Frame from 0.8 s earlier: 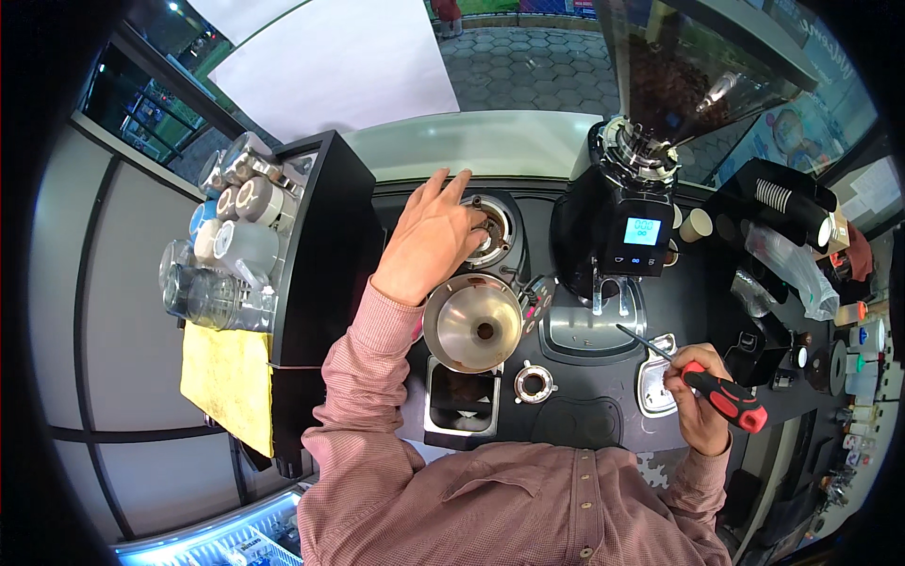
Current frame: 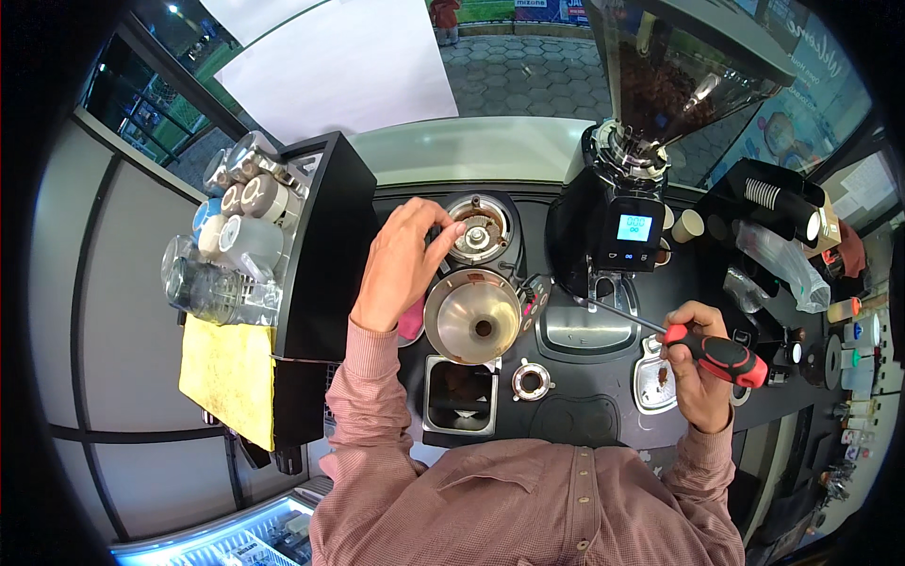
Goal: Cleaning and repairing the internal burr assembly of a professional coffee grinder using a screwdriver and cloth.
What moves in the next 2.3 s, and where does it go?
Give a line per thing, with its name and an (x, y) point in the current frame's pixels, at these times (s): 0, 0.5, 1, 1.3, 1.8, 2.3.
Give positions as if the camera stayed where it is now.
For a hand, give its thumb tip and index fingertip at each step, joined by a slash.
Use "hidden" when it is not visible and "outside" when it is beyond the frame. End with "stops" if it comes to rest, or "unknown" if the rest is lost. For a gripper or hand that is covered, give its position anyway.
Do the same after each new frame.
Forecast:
red and black handled screwdriver: (689, 342) (705, 388) (732, 481) (735, 526) outside outside
left hand: (455, 231)/(444, 223) (416, 309)/(431, 330) (619, 362)/(623, 406) (728, 454)/(719, 473) (779, 557)/(768, 560) unknown
right hand: (662, 351)/(672, 319) (719, 382)/(694, 381) (747, 480)/(730, 471) (740, 525)/(730, 518) outside outside

